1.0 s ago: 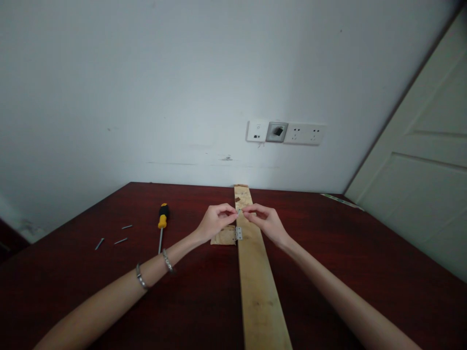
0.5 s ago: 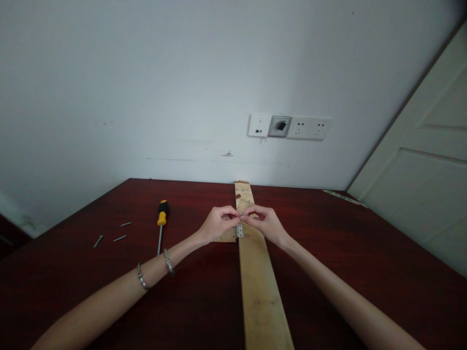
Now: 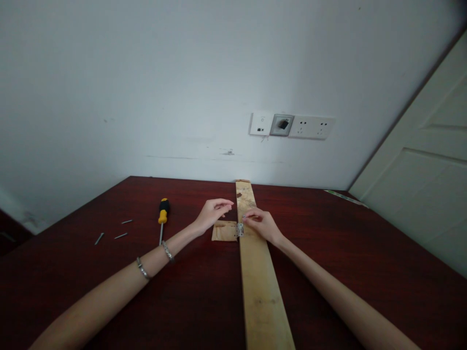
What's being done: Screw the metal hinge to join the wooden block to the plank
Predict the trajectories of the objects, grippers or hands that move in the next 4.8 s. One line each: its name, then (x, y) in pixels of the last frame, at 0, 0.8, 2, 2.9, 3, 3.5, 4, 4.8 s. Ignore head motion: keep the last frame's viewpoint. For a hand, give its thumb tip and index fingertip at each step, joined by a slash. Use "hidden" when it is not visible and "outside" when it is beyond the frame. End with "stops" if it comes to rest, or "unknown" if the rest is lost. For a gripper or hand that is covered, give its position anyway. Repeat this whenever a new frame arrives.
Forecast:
silver screw: (121, 235) (121, 235) (121, 235) (121, 235) (121, 235) (123, 236) (204, 214) (241, 216)
left hand: (232, 207)/(234, 205) (230, 206)/(232, 205) (179, 206)/(183, 203) (115, 240)/(113, 243) (115, 240)/(113, 243) (119, 236)/(117, 240) (201, 219)/(200, 220) (241, 220)/(240, 220)

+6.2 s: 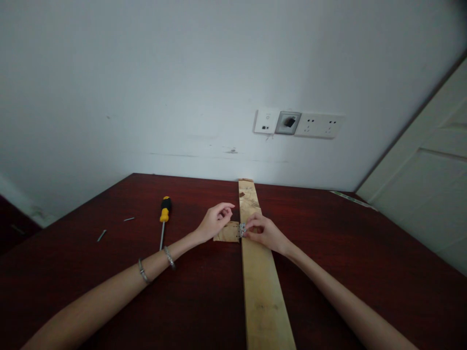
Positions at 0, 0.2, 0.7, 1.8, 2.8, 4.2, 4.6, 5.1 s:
silver screw: (101, 235) (101, 235) (101, 235) (101, 235) hidden (243, 213) stops
left hand: (232, 215)/(235, 209) (231, 215)/(235, 209) (232, 215)/(236, 209) (109, 218)/(100, 223) unknown
right hand: (245, 234)/(244, 233) (245, 235)/(245, 234) (246, 238)/(243, 232) (256, 224)/(255, 227) (255, 225)/(253, 227) (247, 215)/(244, 213) (245, 217)/(244, 215) (244, 218)/(246, 218)

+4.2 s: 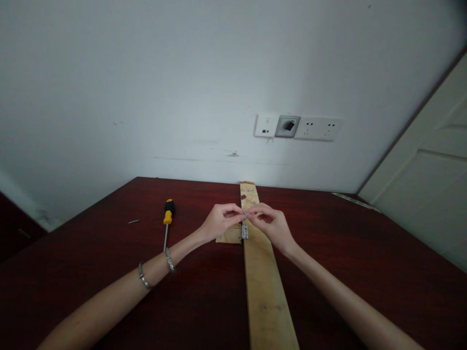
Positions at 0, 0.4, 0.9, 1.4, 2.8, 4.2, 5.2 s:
silver screw: (245, 214) (246, 215) (246, 217) (252, 216) (242, 223) hidden hidden
left hand: (246, 218)/(246, 218) (246, 217)/(246, 218) (246, 221)/(246, 220) (236, 250)/(236, 221) (237, 248)/(238, 228) (238, 247)/(239, 225) (238, 249)/(240, 225)

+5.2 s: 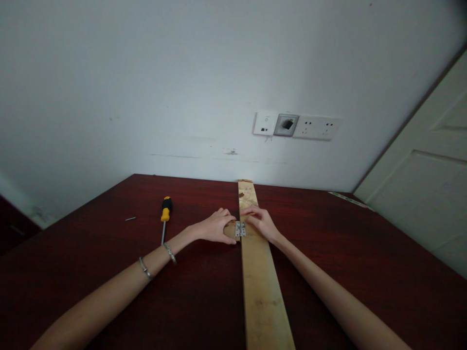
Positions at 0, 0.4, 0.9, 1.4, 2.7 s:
silver screw: (131, 219) (131, 219) (131, 219) (129, 220) (235, 207)
left hand: (235, 246)/(237, 223) (226, 218)/(229, 205) (144, 209)/(147, 208) (124, 222)/(127, 221) (235, 211)/(234, 212)
right hand: (249, 219)/(242, 216) (250, 219)/(243, 217) (247, 219)/(243, 220) (247, 220)/(243, 222) (249, 209)/(246, 209)

